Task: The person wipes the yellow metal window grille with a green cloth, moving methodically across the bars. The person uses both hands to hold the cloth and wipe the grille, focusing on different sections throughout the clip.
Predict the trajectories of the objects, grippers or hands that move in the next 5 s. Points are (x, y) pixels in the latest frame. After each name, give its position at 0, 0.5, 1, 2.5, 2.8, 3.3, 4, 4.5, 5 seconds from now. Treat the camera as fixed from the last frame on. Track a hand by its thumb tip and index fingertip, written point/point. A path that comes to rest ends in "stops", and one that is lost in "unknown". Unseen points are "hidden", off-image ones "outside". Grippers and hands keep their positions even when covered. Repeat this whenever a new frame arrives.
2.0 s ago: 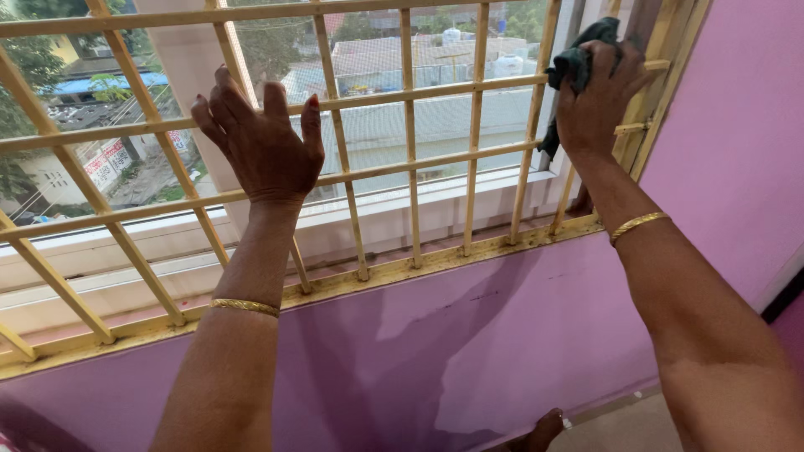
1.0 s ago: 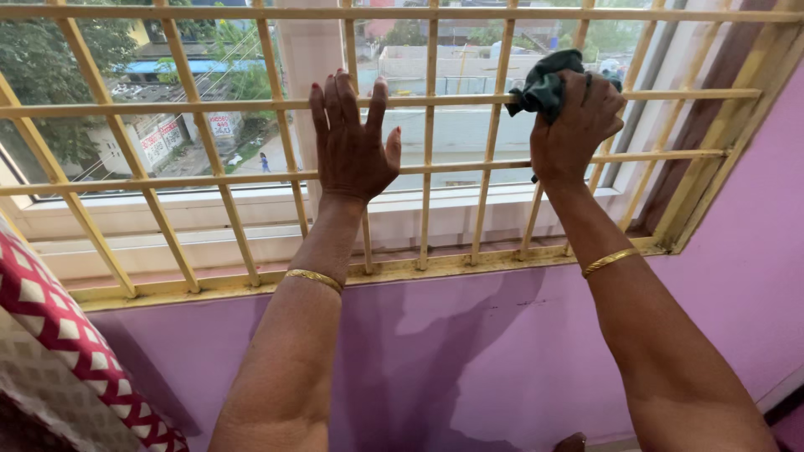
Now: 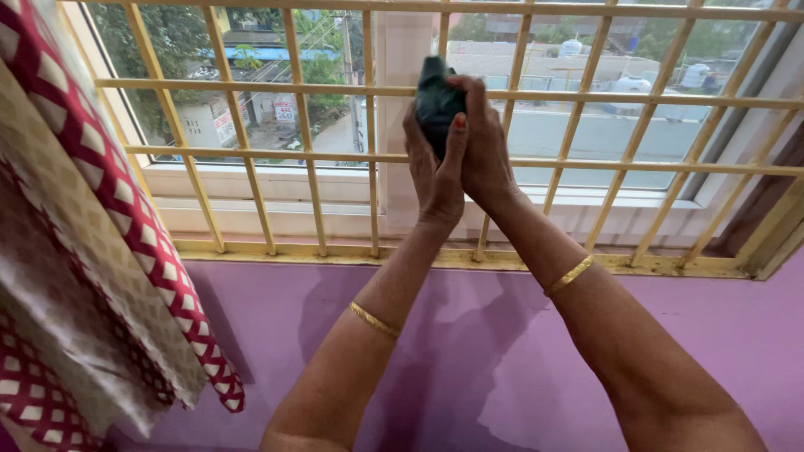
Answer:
dark green cloth: (437, 103) (521, 97) (388, 89) (354, 153) (290, 150) (414, 156) (452, 175) (452, 192) (463, 162)
left hand: (456, 121)/(423, 99) (515, 124)/(533, 82) (378, 120)/(395, 91) (364, 196)/(366, 158) (311, 189)/(299, 150) (417, 198)/(426, 164) (439, 161)/(459, 159) (405, 156)/(427, 160) (407, 166)/(414, 164)
right hand: (426, 129)/(447, 86) (529, 109)/(529, 103) (538, 115)/(544, 129) (539, 109)/(540, 118) (539, 108)/(539, 114) (528, 107)/(535, 116) (471, 200)/(476, 154) (429, 202)/(413, 182) (440, 184)/(432, 160)

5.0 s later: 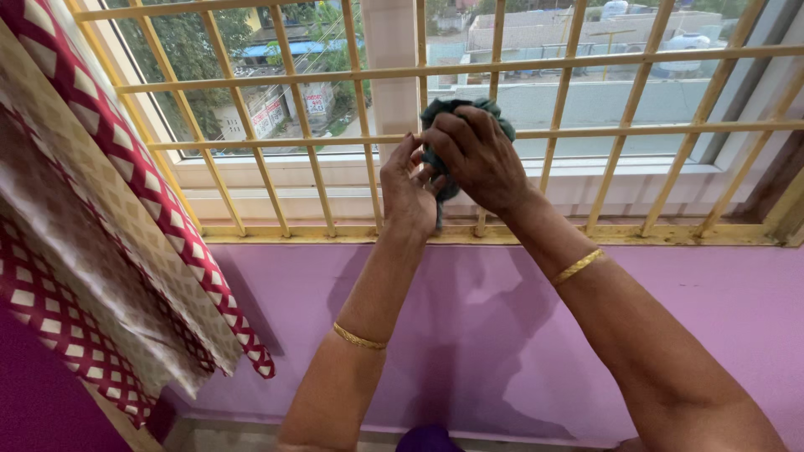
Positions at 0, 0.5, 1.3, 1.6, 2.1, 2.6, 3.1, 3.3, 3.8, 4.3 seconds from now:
dark green cloth: (462, 132) (471, 130) (550, 123) (676, 118) (696, 105) (783, 109) (760, 105) (746, 128) (740, 133) (727, 174)
left hand: (406, 140)/(414, 138) (434, 137)/(431, 134) (494, 102)/(478, 91) (488, 106)/(489, 116) (497, 83)/(479, 88) stops
right hand: (439, 157)/(428, 133) (470, 159)/(453, 148) (558, 138)/(539, 114) (683, 134)/(679, 113) (695, 128)/(690, 99) (773, 120)/(795, 93) (733, 127)/(764, 87) (741, 143)/(760, 119) (737, 153)/(742, 122) (710, 179)/(749, 162)

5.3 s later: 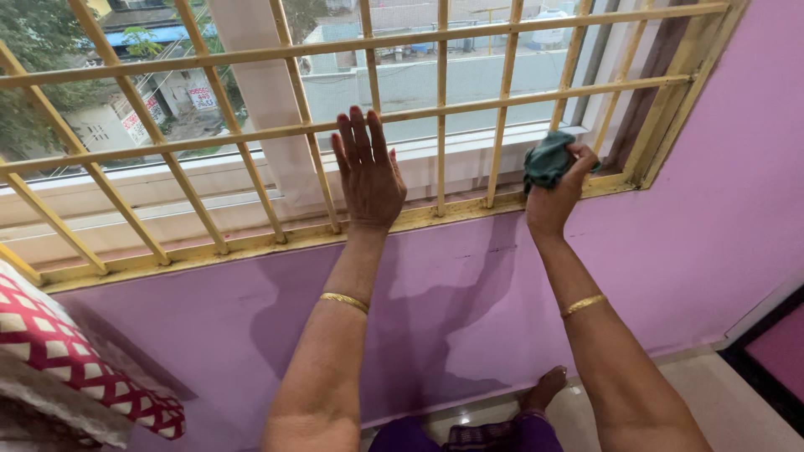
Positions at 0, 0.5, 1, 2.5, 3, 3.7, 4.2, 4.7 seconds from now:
dark green cloth: (550, 159) (494, 147) (510, 192) (423, 153) (393, 183) (362, 183) (393, 158) (292, 152)
left hand: (391, 150)/(367, 112) (393, 181)/(372, 154) (393, 182)/(376, 156) (401, 177)/(402, 169) (387, 213)/(385, 208) (360, 169)/(341, 162) (399, 179)/(377, 150) (314, 163)/(269, 148)
right hand: (544, 157)/(568, 148) (488, 148)/(512, 127) (507, 195)/(523, 183) (411, 163)/(429, 140) (391, 193)/(404, 169) (449, 174)/(451, 168) (435, 202)/(443, 204) (435, 204)/(446, 207)

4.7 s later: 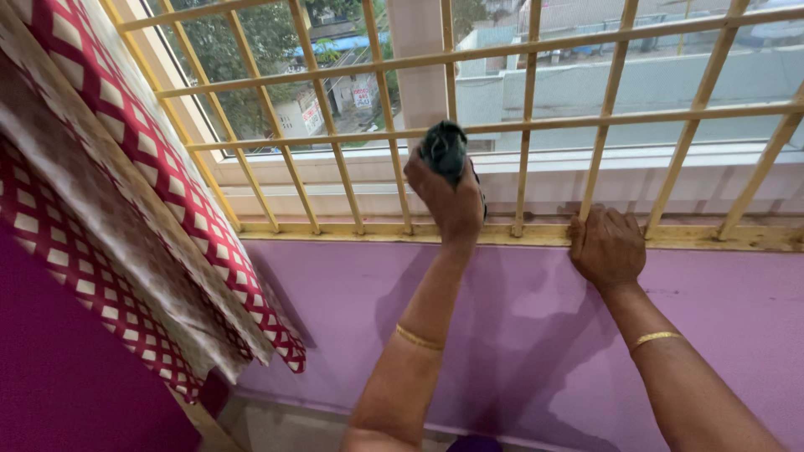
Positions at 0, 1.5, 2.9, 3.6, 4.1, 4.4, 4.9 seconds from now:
dark green cloth: (445, 151) (393, 163) (340, 173) (274, 147) (292, 184) (296, 223) (438, 291)
left hand: (462, 162)/(426, 146) (406, 163)/(388, 151) (353, 187)/(329, 169) (292, 151)/(260, 143) (306, 192)/(273, 176) (302, 226)/(298, 218) (436, 272)/(449, 267)
right hand: (576, 217)/(589, 222) (583, 226)/(596, 233) (527, 219)/(534, 220) (528, 225)/(542, 233) (535, 225)/(541, 228) (515, 232)/(532, 241) (455, 313)/(458, 275)

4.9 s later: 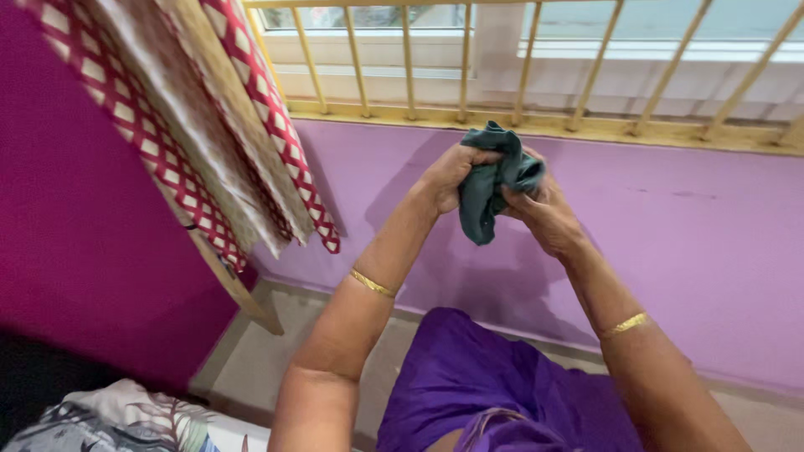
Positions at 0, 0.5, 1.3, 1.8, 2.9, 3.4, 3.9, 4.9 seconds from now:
dark green cloth: (494, 173) (614, 179) outside outside outside outside outside outside
left hand: (494, 155)/(507, 152) (571, 163)/(582, 159) outside outside outside outside outside outside
right hand: (509, 192)/(516, 159) (641, 161)/(612, 148) outside outside outside outside outside outside

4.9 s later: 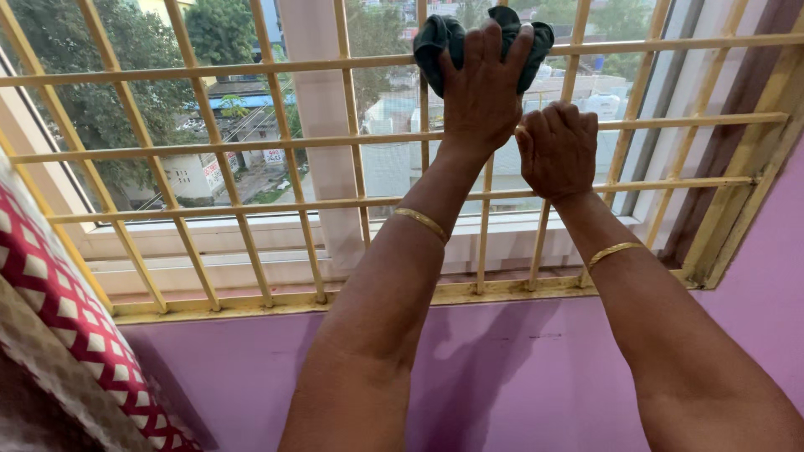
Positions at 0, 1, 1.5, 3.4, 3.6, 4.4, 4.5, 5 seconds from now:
dark green cloth: (484, 45) (346, 52) (227, 62) (155, 135) (236, 140) (366, 131) (394, 130) (392, 137)
left hand: (515, 81)/(529, 31) (342, 76)/(354, 43) (214, 98)/(222, 54) (184, 157)/(165, 120) (252, 171)/(240, 121) (378, 177)/(390, 125) (397, 177)/(413, 128) (394, 160)/(394, 121)
right hand: (517, 127)/(527, 131) (530, 136)/(534, 144) (530, 152)/(532, 153) (527, 132)/(528, 144) (526, 133)/(529, 143) (522, 136)/(526, 141) (516, 135)/(523, 141) (509, 130)/(514, 139)

